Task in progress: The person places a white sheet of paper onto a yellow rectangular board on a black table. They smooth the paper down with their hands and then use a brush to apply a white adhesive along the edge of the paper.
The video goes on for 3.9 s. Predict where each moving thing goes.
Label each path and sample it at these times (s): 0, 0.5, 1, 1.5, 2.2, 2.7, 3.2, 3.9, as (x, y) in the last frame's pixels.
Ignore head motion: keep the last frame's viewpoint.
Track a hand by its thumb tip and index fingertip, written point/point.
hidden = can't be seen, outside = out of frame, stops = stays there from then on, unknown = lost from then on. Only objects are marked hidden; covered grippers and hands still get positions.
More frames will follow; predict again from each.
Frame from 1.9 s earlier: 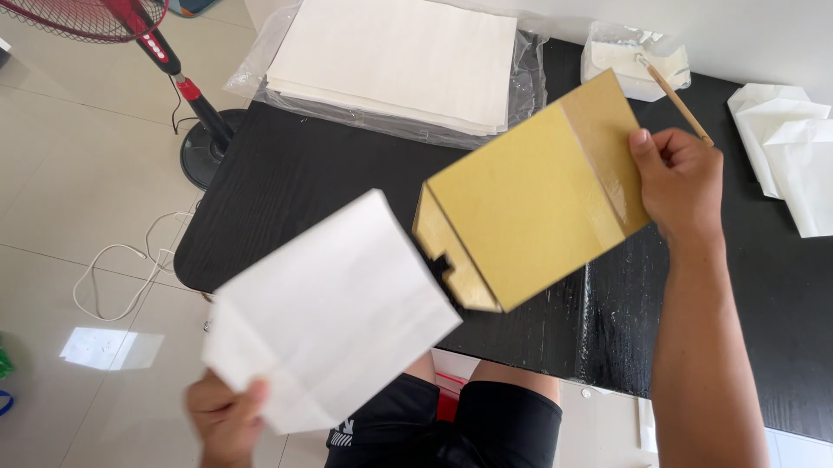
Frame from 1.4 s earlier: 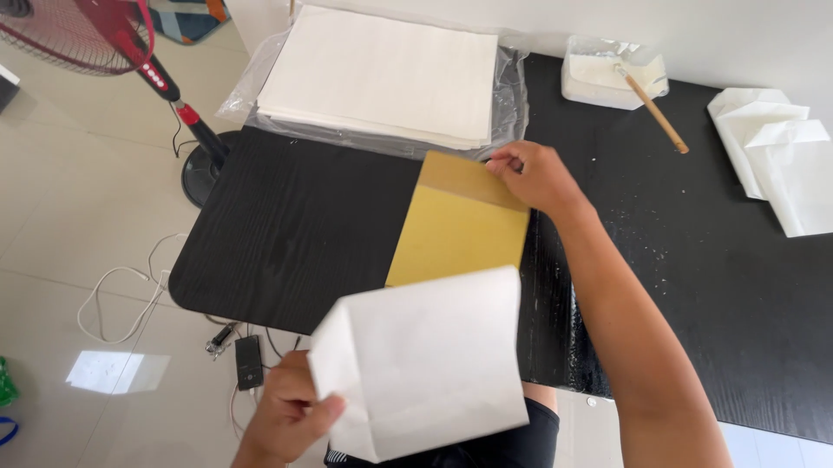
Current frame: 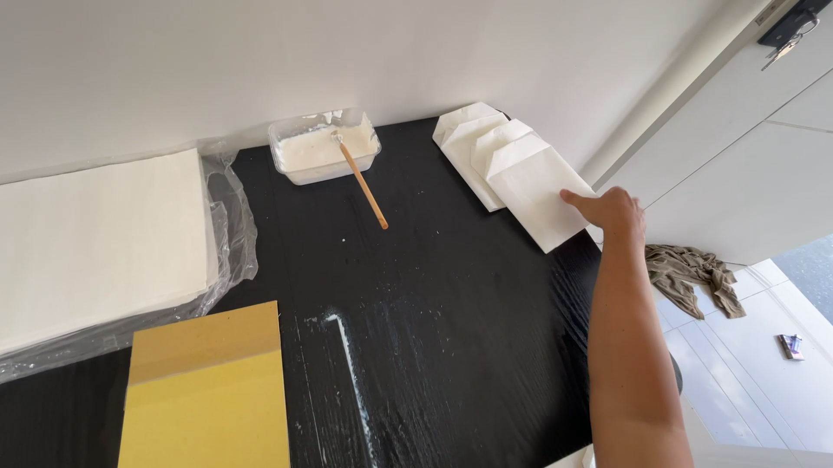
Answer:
yellow cardboard template: (206, 403) (206, 403) (206, 403) outside outside (187, 456) (160, 430) outside
folded white paper bag: (540, 189) (518, 193) (528, 190) stops
white sheet of paper: (91, 247) (91, 247) (91, 247) (91, 247) (91, 247) (91, 247) (91, 247) (70, 243)
right hand: (564, 192)/(610, 198) (533, 174)/(561, 174) (555, 196)/(600, 177) outside outside/(267, 464) outside/(285, 461) outside/(290, 426) outside/(297, 429)

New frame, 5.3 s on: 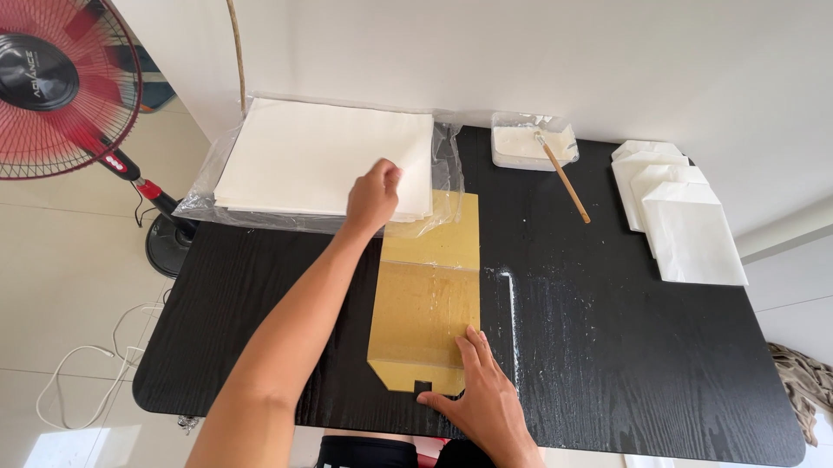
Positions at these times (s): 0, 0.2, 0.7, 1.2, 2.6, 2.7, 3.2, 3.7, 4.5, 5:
yellow cardboard template: (427, 289) (427, 289) (427, 289) (427, 289) (401, 305) (401, 304) (420, 294) stops
white sheet of paper: (331, 156) (329, 156) (381, 307) (389, 320) (312, 361) (322, 363) (353, 348) stops
left hand: (397, 170)/(397, 178) (352, 175)/(351, 188) (392, 327)/(377, 295) (360, 346)/(345, 303) (320, 356)/(316, 300) (334, 361)/(312, 290) (350, 369)/(338, 300) (370, 372)/(354, 295) (369, 392)/(360, 295) (370, 389)/(360, 294)
right hand: (417, 394)/(458, 337) (428, 394)/(459, 335) (431, 388)/(449, 321) (427, 370)/(440, 324) (451, 354)/(454, 338) (447, 365)/(449, 363) (453, 370)/(452, 368) stops

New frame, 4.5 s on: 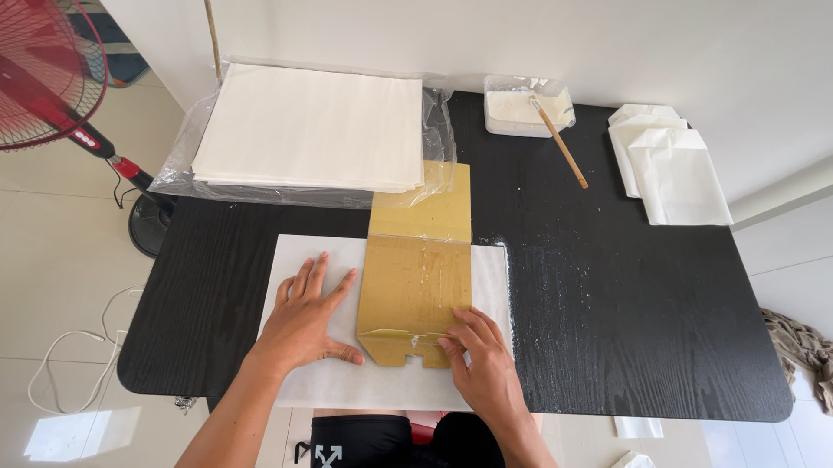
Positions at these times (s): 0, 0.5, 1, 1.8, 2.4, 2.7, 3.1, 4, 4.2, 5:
yellow cardboard template: (418, 263) (419, 263) (420, 263) (419, 264) (422, 265) (423, 265) (450, 252) (424, 217) stops
white sheet of paper: (354, 322) (354, 323) (355, 322) (355, 322) (348, 318) (345, 321) (404, 318) (430, 322) (432, 321) (420, 316)
left hand: (366, 367)/(353, 270) (367, 364)/(353, 270) (368, 364)/(354, 268) (369, 361)/(354, 268) (305, 403)/(294, 317) (283, 314)/(232, 289) (302, 289)/(339, 253) (425, 298)/(389, 261) (428, 295)/(389, 259) (427, 317)/(403, 256)
right hand: (445, 341)/(447, 336) (450, 344)/(449, 339) (451, 344)/(451, 338) (442, 357)/(445, 350) (442, 359)/(455, 338) (440, 358)/(453, 337) (451, 360)/(458, 335) (440, 353)/(461, 300) (439, 353)/(459, 304) (444, 352)/(448, 308)

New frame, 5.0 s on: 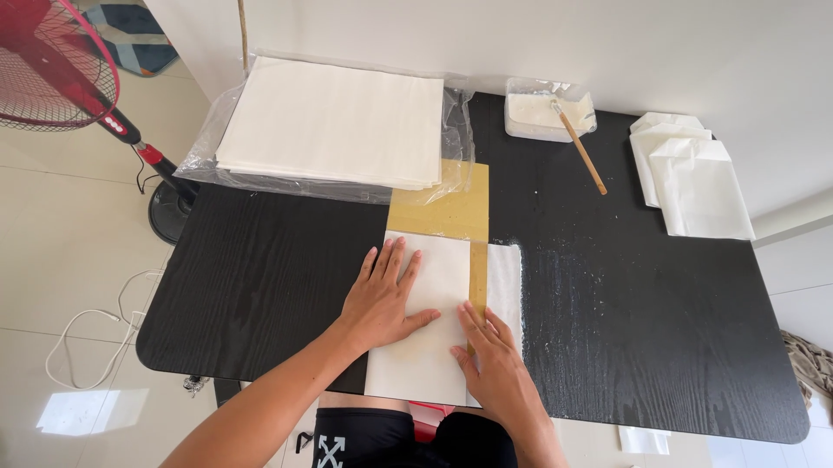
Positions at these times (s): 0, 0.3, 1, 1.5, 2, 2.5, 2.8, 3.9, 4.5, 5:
left hand: (440, 314)/(418, 252) (442, 315)/(418, 251) (429, 338)/(420, 285) outside/(397, 376) (439, 336)/(435, 258) (439, 346)/(439, 257) (439, 347)/(438, 256) (440, 345)/(438, 258) (455, 339)/(441, 260) (456, 348)/(468, 258)
right hand: (455, 350)/(461, 306) (456, 331)/(461, 290) (431, 289)/(436, 257) (434, 289)/(437, 252) (438, 287)/(437, 257) (466, 273)/(492, 228) (463, 273)/(488, 225) (490, 282)/(521, 252) (481, 306)/(484, 317) (464, 294)/(477, 263)

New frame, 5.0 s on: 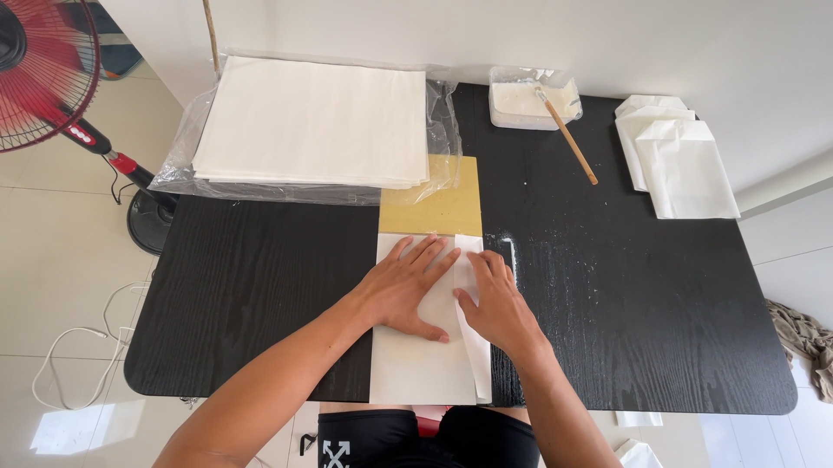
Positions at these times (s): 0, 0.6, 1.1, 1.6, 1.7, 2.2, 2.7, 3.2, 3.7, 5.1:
left hand: (454, 347)/(460, 254) (461, 319)/(458, 253) (467, 331)/(453, 254) (465, 330)/(467, 258) (465, 331)/(467, 257) (467, 333)/(460, 260) (469, 333)/(461, 260) (464, 329)/(459, 256) (461, 330)/(459, 257) (462, 307)/(448, 235)
right hand: (458, 292)/(469, 259) (477, 338)/(479, 303) (476, 397)/(480, 345) (486, 408)/(482, 385) (491, 396)/(486, 370) (478, 303)/(473, 282) (477, 273)/(470, 247) (477, 379)/(477, 326) (465, 408)/(470, 347) (441, 405)/(472, 327)

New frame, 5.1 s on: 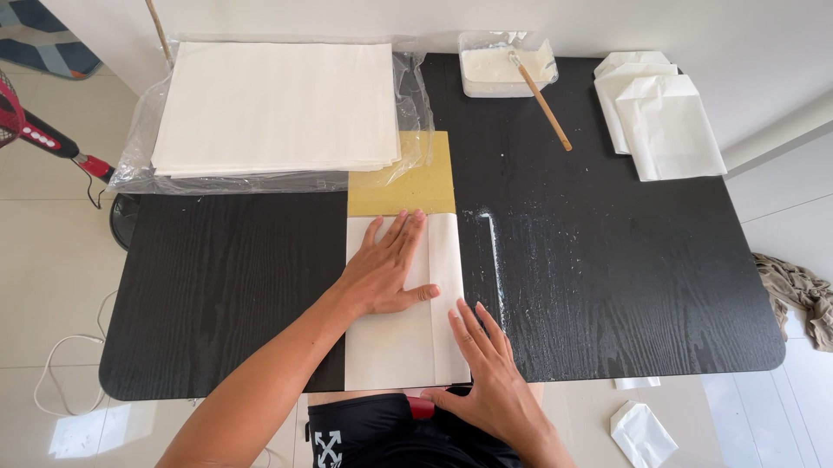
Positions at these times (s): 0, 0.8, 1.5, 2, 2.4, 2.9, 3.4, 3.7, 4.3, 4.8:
white sheet of paper: (406, 306) (410, 305) (413, 267) (414, 268) (413, 281) (416, 285) stops
wooden glue brush: (541, 101) (541, 101) (560, 69) (630, 55) (608, 129) (600, 160) (597, 158) (598, 159) (597, 162) (617, 159)
left hand: (441, 290)/(423, 217) (437, 279)/(469, 260) (459, 285)/(482, 251) (458, 287)/(479, 256) (455, 289)/(478, 257) (455, 290)/(478, 258) (455, 300)/(478, 262) (455, 303)/(477, 261) (455, 316)/(461, 208) (457, 310)/(476, 231)
right hand: (426, 391)/(452, 310) (535, 287)/(577, 246) (557, 74)/(551, 63) (653, 41)/(634, 50) (662, 104)/(629, 120) (636, 133)/(626, 140) (626, 134)/(619, 133) (626, 135)/(618, 134) (623, 139)/(615, 139) (637, 142)/(622, 119)

